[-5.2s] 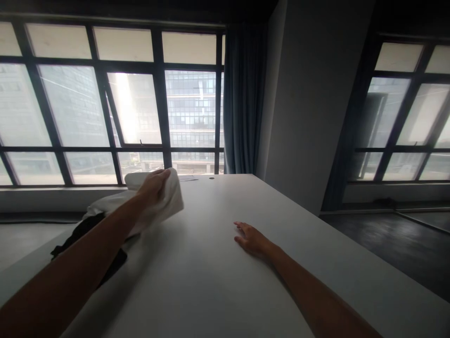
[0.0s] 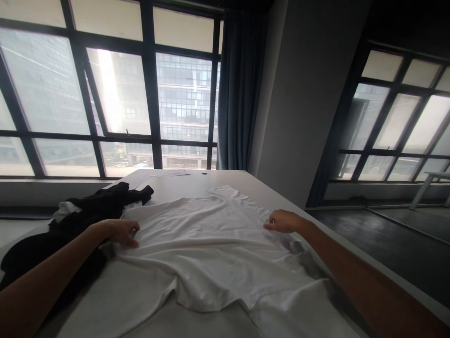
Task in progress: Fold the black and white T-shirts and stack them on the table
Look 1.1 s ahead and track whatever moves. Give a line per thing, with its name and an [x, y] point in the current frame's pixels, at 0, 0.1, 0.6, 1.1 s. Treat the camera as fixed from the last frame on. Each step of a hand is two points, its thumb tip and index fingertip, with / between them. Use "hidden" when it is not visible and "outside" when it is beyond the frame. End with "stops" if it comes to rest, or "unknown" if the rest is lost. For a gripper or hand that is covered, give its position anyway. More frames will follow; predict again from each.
white T-shirt: [207, 253] [206, 250] [209, 245] [208, 244]
left hand: [138, 242]/[139, 226] [152, 229]/[146, 219] [168, 214]/[162, 208] [130, 239]/[132, 236]
right hand: [263, 230]/[271, 231] [255, 219]/[255, 212] [255, 208]/[257, 204] unknown

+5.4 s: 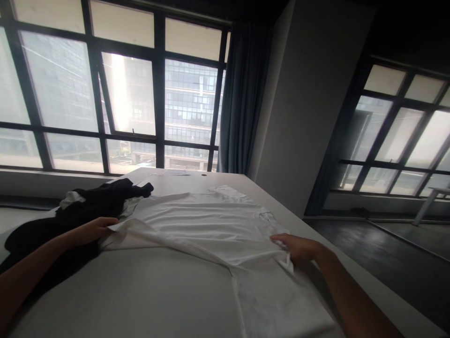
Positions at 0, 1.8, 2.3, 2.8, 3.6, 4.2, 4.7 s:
white T-shirt: [207, 235] [205, 238] [202, 229] [201, 231] [204, 234] [200, 247] [195, 245]
right hand: [290, 264]/[270, 239] [286, 250]/[282, 237] [270, 204]/[271, 205] [263, 205]/[260, 204] [282, 241]/[288, 239] [283, 239]/[283, 228] [256, 220]/[254, 219]

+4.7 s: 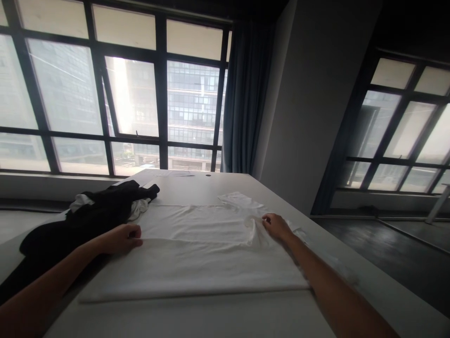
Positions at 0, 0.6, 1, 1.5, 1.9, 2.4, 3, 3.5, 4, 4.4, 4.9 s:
white T-shirt: [204, 247] [204, 245] [201, 246] [199, 246] [203, 244] [207, 244] [206, 245] [204, 246] [203, 240] [209, 251] [212, 252]
left hand: [143, 242]/[134, 242] [142, 241]/[139, 241] [141, 236]/[135, 239] [141, 235]/[136, 238] [137, 240]/[135, 239] [137, 238]/[132, 239] [142, 228]/[138, 224] [157, 208]/[154, 201] [153, 195]/[152, 196] [136, 233]/[136, 230] [135, 228]/[134, 227]
right hand: [264, 221]/[262, 220] [256, 218]/[253, 208] [253, 224]/[246, 218] [253, 213]/[252, 211] [265, 222]/[269, 219] [275, 224]/[278, 222] [270, 220]/[269, 215] [250, 204]/[253, 201] [260, 198]/[263, 198] [270, 223]/[272, 216] [290, 219]/[281, 212]

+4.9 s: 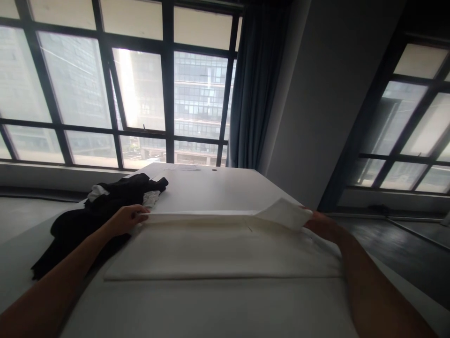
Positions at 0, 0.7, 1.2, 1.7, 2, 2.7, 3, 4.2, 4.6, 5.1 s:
white T-shirt: [221, 242] [217, 244] [218, 245] [219, 245] [221, 244] [219, 245] [218, 244] [226, 246] [227, 247] [228, 254]
left hand: [150, 217]/[148, 216] [149, 225]/[146, 227] [151, 226]/[146, 227] [150, 223]/[146, 222] [151, 227]/[147, 225] [149, 233]/[144, 230] [148, 231]/[146, 228] [121, 270]/[127, 257] [120, 266]/[120, 266] [116, 284]/[111, 285]
right hand: [298, 214]/[289, 207] [284, 237]/[294, 239] [297, 239]/[301, 238] unknown

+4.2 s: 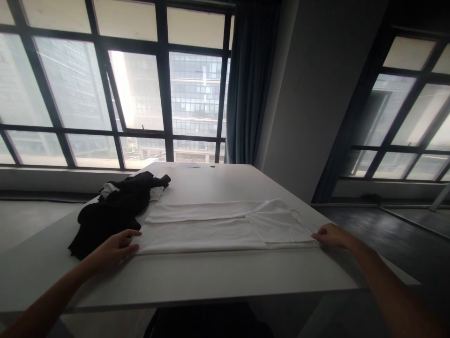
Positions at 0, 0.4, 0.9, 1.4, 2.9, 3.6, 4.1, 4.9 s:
white T-shirt: [224, 227] [224, 227] [225, 232] [219, 236] [189, 216] [201, 218] [220, 218] [223, 214]
left hand: [142, 245]/[143, 238] [141, 241]/[139, 244] [138, 255]/[133, 258] [160, 217]/[160, 216] [139, 234]/[140, 230] [173, 224]/[173, 218] [182, 235]/[193, 231] [198, 214]/[197, 221]
right hand: [309, 237]/[320, 239] [314, 233]/[315, 232] [318, 236]/[321, 235] [279, 215]/[278, 210] unknown

